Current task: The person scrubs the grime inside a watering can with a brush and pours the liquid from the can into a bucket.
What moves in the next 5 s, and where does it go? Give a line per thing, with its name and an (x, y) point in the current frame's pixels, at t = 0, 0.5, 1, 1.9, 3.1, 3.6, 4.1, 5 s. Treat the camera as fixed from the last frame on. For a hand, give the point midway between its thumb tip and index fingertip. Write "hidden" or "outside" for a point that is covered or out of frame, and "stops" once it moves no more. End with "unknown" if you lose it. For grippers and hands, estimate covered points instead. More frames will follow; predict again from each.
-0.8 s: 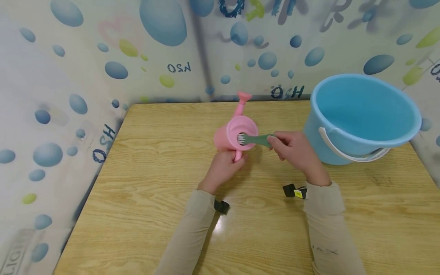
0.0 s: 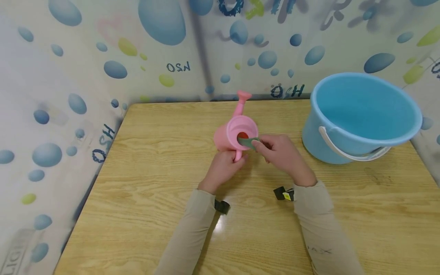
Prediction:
right hand: (252, 149) (261, 144) (265, 142) (254, 147) (257, 143) (249, 148) (260, 144) (258, 144)

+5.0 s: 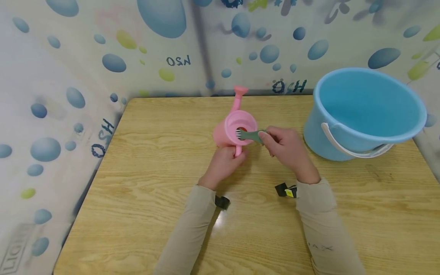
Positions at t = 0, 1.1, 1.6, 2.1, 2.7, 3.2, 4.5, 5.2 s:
right hand: (260, 140) (268, 140) (265, 140) (251, 144) (263, 142) (255, 141) (259, 139) (258, 137)

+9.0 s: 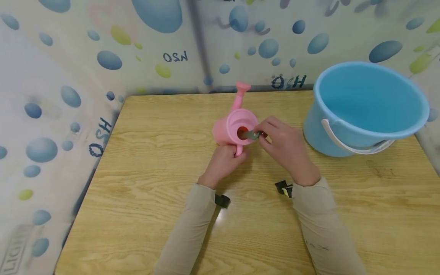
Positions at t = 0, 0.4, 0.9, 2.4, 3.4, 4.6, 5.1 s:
right hand: (254, 133) (261, 131) (255, 136) (246, 138) (241, 132) (243, 141) (241, 145)

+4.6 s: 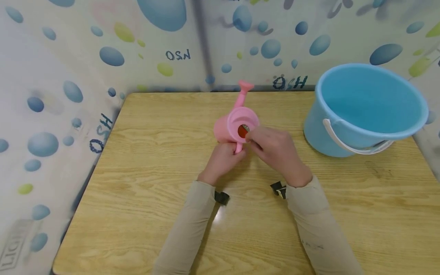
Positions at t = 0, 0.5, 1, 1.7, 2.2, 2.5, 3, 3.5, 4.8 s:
green scrub brush: (248, 131) (248, 133) (246, 133) (251, 133) (252, 132) (258, 131) (259, 132) (259, 133) (263, 132)
right hand: (245, 139) (244, 143) (242, 148) (250, 139) (254, 132) (258, 126) (259, 126) (257, 128) (263, 126)

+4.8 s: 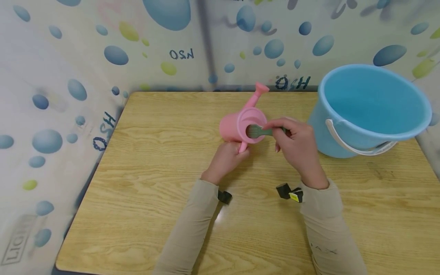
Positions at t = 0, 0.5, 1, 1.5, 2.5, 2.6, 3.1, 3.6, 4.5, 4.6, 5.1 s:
green scrub brush: (266, 131) (267, 132) (268, 132) (268, 131) (270, 131) (270, 131) (271, 132) (274, 131) (284, 127) (285, 128) (284, 131)
right hand: (266, 126) (269, 126) (270, 126) (273, 125) (275, 125) (275, 125) (277, 126) (281, 126) (289, 123) (290, 123) (283, 124)

